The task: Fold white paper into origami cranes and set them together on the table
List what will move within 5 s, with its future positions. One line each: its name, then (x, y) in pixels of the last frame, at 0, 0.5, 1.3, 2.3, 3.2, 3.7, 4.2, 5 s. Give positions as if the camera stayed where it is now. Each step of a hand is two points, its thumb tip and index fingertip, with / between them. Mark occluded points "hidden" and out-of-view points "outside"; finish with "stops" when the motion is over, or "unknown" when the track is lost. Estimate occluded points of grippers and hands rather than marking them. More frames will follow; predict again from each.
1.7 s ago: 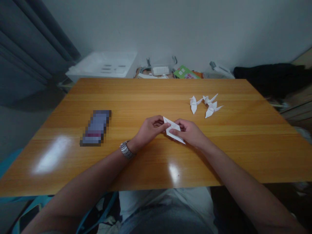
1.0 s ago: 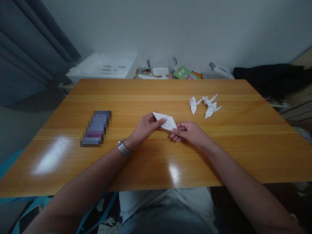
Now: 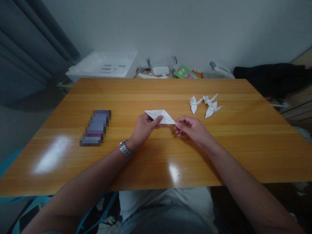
partly folded white origami paper: (161, 117) (162, 118) (164, 120) (168, 124) (170, 126) (169, 126) (168, 128) (167, 127)
left hand: (165, 117)/(163, 119) (164, 117)/(163, 119) (167, 120)/(165, 120) (171, 125)/(169, 125) (166, 129)/(169, 128) (168, 132)/(170, 130) (168, 131)/(172, 124) (163, 130)/(167, 126)
right hand: (175, 124)/(176, 126) (173, 127)/(173, 132) (171, 128)/(174, 135) (170, 128)/(172, 126) (176, 126)/(174, 126) (174, 129)/(170, 128) (174, 130)/(169, 129) (172, 133)/(173, 134)

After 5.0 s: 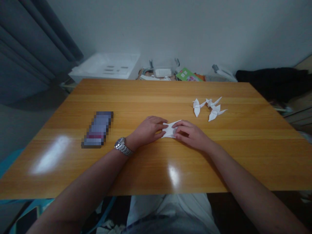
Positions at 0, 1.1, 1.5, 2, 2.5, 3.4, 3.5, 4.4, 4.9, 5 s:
left hand: (165, 132)/(169, 128) (167, 139)/(169, 133) (167, 141)/(170, 135) (168, 135)/(168, 136) (167, 135)/(169, 128) (169, 130)/(166, 130) (168, 128)/(165, 130) (166, 125)/(166, 125) (169, 121)/(167, 117) (168, 119)/(169, 114)
right hand: (175, 135)/(176, 137) (174, 139)/(170, 139) (175, 136)/(171, 137) (174, 137)/(173, 136) (173, 135)/(171, 136) (173, 130)/(173, 130) (174, 128)/(174, 130) (174, 126)/(175, 127) (173, 126)/(174, 123) (174, 127)/(175, 124)

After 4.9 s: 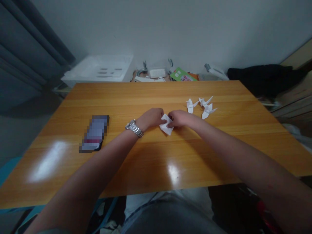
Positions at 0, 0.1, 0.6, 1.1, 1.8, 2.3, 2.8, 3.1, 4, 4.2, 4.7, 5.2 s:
partly folded white origami paper: (167, 125) (166, 124) (167, 126) (167, 127) (167, 126) (168, 126) (167, 127) (167, 127) (167, 130) stops
left hand: (165, 122)/(163, 118) (164, 120)/(165, 115) (164, 124)/(164, 121) (161, 128)/(162, 122) (166, 121)/(166, 120) (166, 123)/(166, 122) (166, 125)/(167, 123) (165, 124)/(166, 123) (167, 129)/(166, 123) (169, 128)/(166, 124) (169, 125)/(165, 127) (167, 125)/(165, 126)

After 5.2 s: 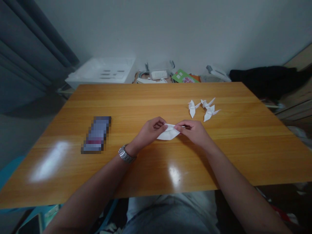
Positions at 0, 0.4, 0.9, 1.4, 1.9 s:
right hand: (175, 127)/(174, 129) (176, 128)/(174, 130) (172, 132)/(171, 133) (175, 125)/(176, 129) (170, 131)/(170, 134)

